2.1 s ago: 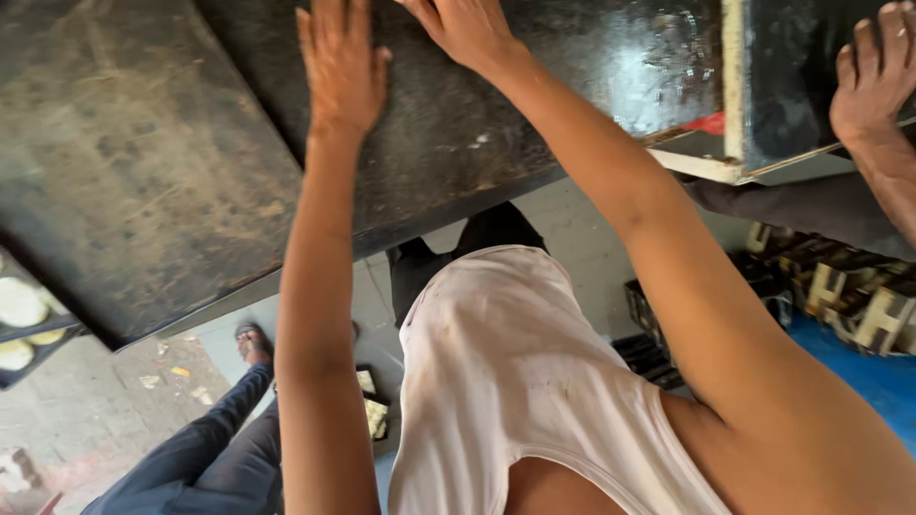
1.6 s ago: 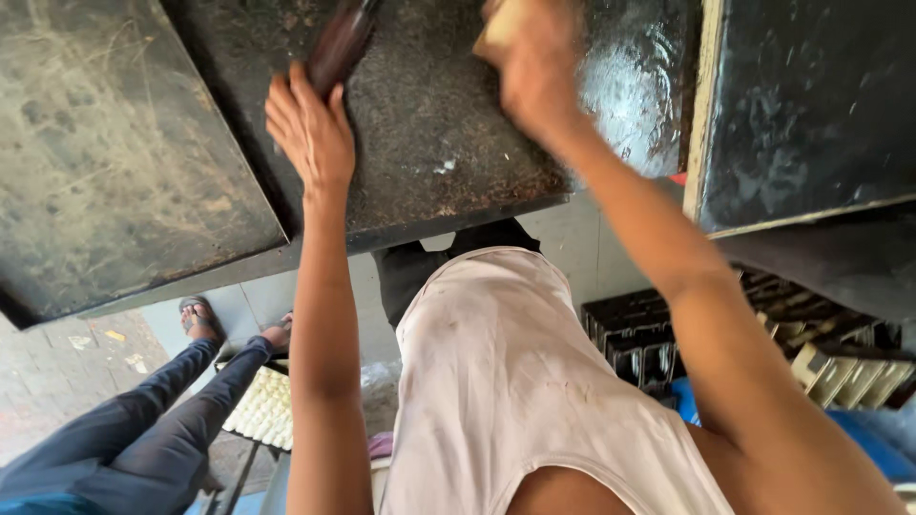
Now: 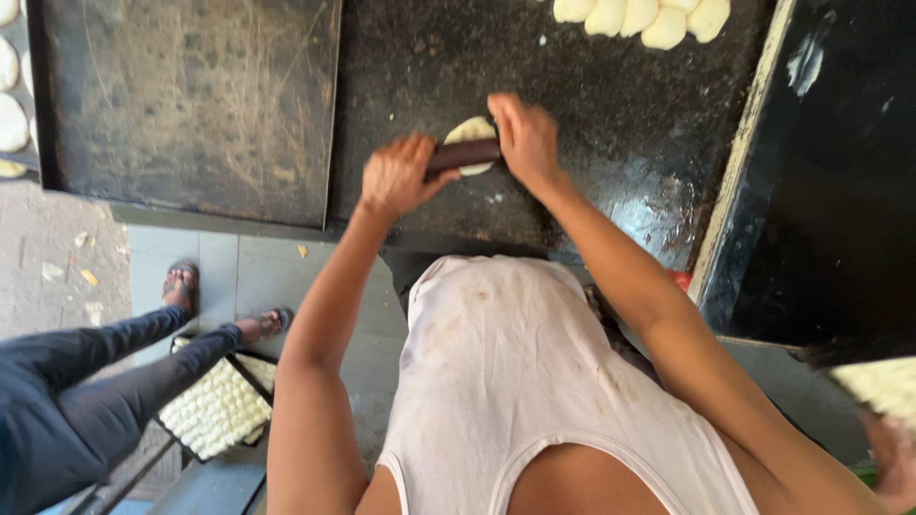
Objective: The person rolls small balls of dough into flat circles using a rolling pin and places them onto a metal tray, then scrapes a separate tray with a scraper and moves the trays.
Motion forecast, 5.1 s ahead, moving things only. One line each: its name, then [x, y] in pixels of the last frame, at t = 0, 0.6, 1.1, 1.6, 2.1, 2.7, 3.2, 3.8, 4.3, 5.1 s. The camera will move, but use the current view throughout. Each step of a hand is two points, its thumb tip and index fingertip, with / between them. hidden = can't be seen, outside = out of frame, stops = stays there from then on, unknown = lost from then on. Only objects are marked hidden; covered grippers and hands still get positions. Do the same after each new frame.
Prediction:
dark wooden rolling pin: [461, 154] [406, 145] [410, 132] [420, 144] [403, 129] [428, 112] [417, 127] [430, 127] [435, 121] [470, 141]
piece of pale dough: [471, 146] [471, 146] [463, 150] [267, 194] [313, 191] stops
piece of pale dough: [707, 17] [707, 17] [707, 17] [707, 17] [707, 17] [707, 17] [707, 17] [523, 147] [500, 105] [482, 149]
left hand: [455, 168]/[425, 143] [410, 169]/[377, 151] [412, 162]/[379, 145] [400, 172]/[390, 149] [395, 156]/[371, 135] [427, 136]/[394, 116] [420, 147]/[387, 127] [430, 154]/[401, 135] [432, 150]/[405, 129] [456, 158]/[442, 114]
right hand: [495, 107]/[492, 98] [472, 108]/[486, 81] [441, 147]/[447, 144] [257, 205]/[254, 198] [473, 139]/[507, 94] [506, 186]/[546, 111] [605, 65]/[633, 42] [530, 179]/[528, 168] [496, 124]/[474, 99] [513, 114]/[513, 103]

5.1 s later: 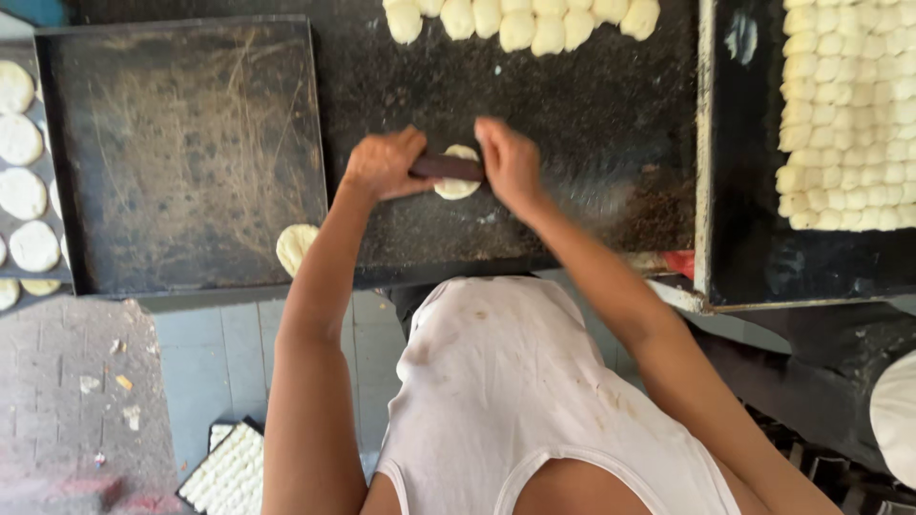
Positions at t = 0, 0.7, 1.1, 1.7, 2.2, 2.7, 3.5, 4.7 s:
dark wooden rolling pin: [447, 167] [442, 200] [407, 193] [426, 205] [423, 236] [219, 493] outside outside
piece of pale dough: [457, 172] [457, 172] [470, 191] [283, 287] stops
left hand: [436, 186]/[416, 148] [428, 216]/[410, 190] [415, 220]/[386, 218] [418, 237]/[399, 214] [431, 257]/[414, 253] [251, 504]/[261, 461] outside outside
right hand: [482, 135]/[480, 125] [497, 159]/[500, 134] [447, 192]/[447, 188] [287, 217]/[272, 209] [408, 207]/[403, 186] [329, 344]/[319, 337] [7, 406]/[9, 399] [145, 413]/[158, 392]

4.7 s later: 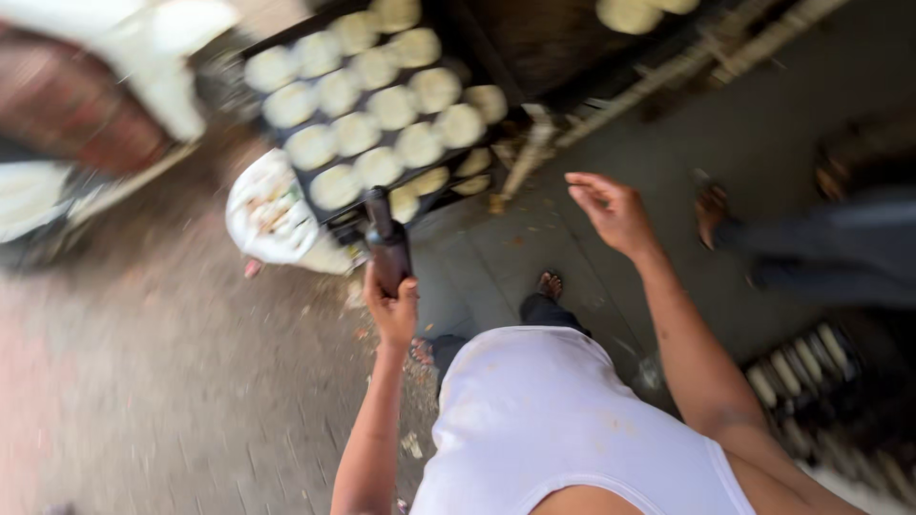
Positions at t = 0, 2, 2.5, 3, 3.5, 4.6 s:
dark wooden rolling pin: [388, 255] outside outside outside outside outside
piece of pale dough: hidden outside outside outside outside [544, 88]
left hand: [410, 279]/[375, 259] outside/[620, 2] [640, 1]/[610, 1] [628, 4]/[597, 3] outside [666, 23]/[652, 21]
right hand: [574, 192]/[569, 176] outside outside outside outside [566, 74]/[557, 81]

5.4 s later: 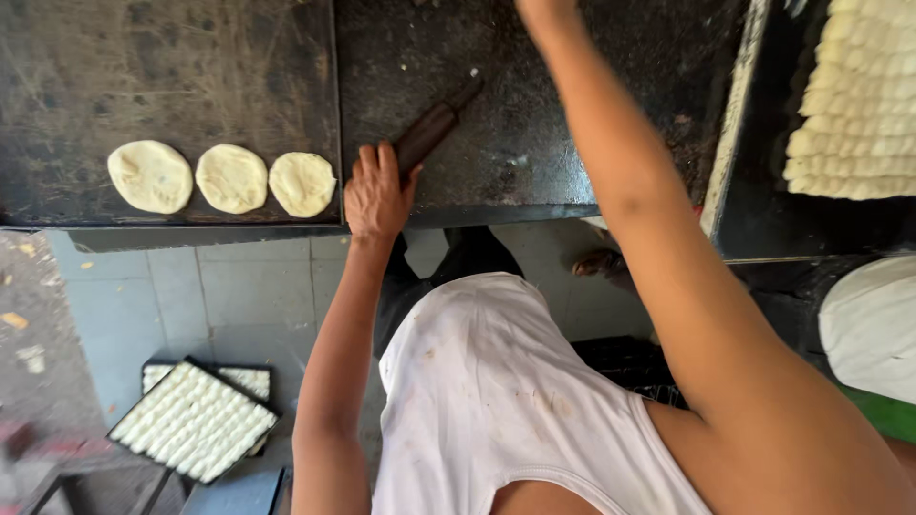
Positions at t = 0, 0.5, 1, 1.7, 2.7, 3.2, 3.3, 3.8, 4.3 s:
dark wooden rolling pin: [424, 136] [415, 114] [422, 132] [475, 93] hidden hidden [475, 120] [464, 111] [465, 114]
piece of pale dough: hidden [530, 87] [499, 118] [483, 107] [116, 177] [134, 182] stops
piece of pale dough: hidden hidden hidden hidden hidden hidden hidden [558, 52] [517, 114]
left hand: [418, 163]/[383, 146] [420, 140]/[379, 135] [426, 154]/[388, 150] [468, 105]/[425, 75] [456, 155]/[446, 132] [480, 157]/[465, 142] [469, 159]/[444, 135] [470, 144]/[435, 130] [471, 150]/[435, 134]

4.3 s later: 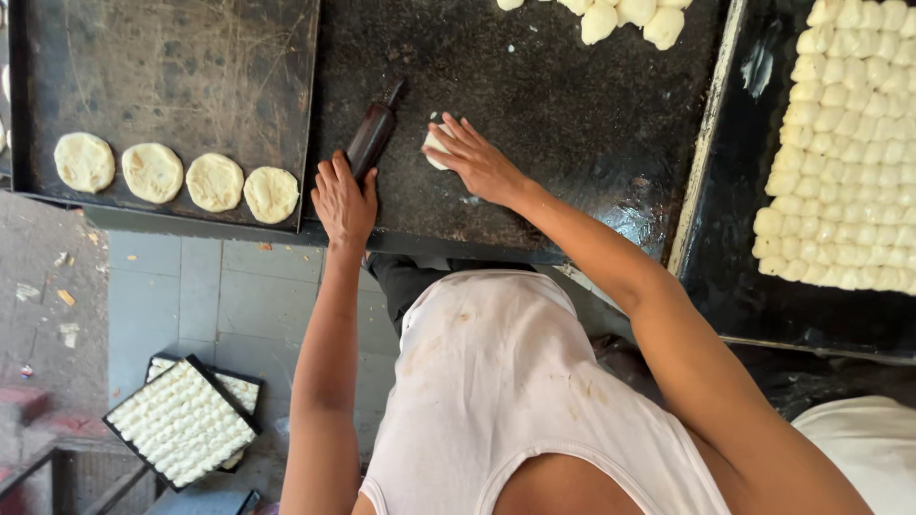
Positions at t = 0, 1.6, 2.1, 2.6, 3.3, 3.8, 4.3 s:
dark wooden rolling pin: [369, 139] hidden [346, 163] [355, 160] [362, 145] [409, 170] [392, 200]
piece of pale dough: [439, 147] [341, 157] [264, 136] stops
piece of pale dough: hidden hidden hidden hidden [430, 148] [206, 126] [206, 126]
left hand: [374, 171]/[338, 154] [336, 188]/[305, 171] [343, 189]/[318, 164] [356, 183]/[324, 166] [368, 172]/[327, 160] [411, 182]/[375, 160] [381, 213]/[358, 187]
right hand: [451, 149]/[433, 129] [280, 141]/[288, 143] [282, 48]/[312, 71] unknown

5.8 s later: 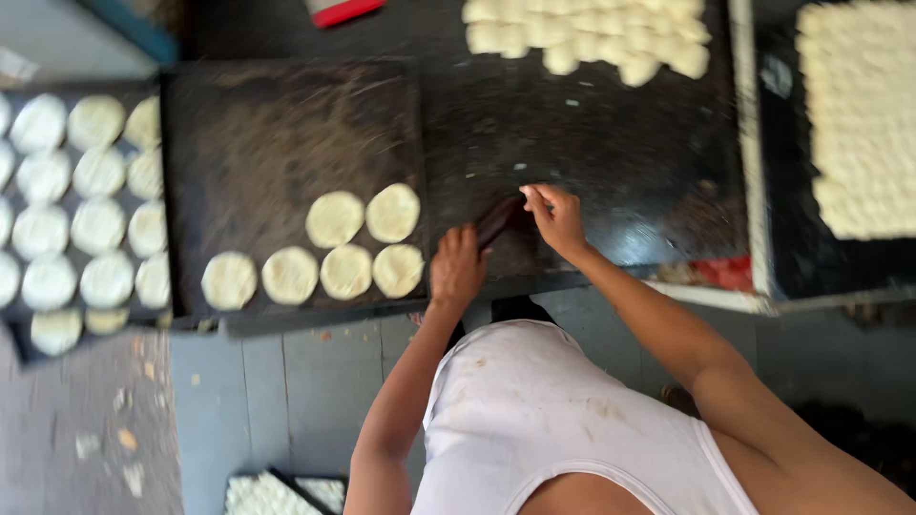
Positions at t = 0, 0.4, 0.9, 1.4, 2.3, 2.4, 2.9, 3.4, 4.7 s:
dark wooden rolling pin: [495, 222] [512, 203] [518, 204] [519, 199] [520, 200] [523, 199] [519, 201] [525, 196] [522, 217]
piece of pale dough: hidden hidden hidden hidden [599, 159] [588, 138] [572, 151] [590, 193] [573, 214]
left hand: [489, 252]/[469, 227] [510, 223]/[487, 209] [522, 215]/[495, 211] [525, 215]/[497, 214] [530, 215]/[502, 217] [531, 216]/[503, 217] [525, 225]/[499, 217] [531, 211]/[505, 206] [525, 243]/[499, 235]
right hand: [529, 190]/[524, 188] [570, 197]/[599, 155] [592, 139]/[611, 85] [673, 11]/outside [603, 172]/[601, 143] [593, 152]/[584, 130] [580, 167]/[567, 147] [562, 245]/[574, 192] [565, 218]/[561, 212]

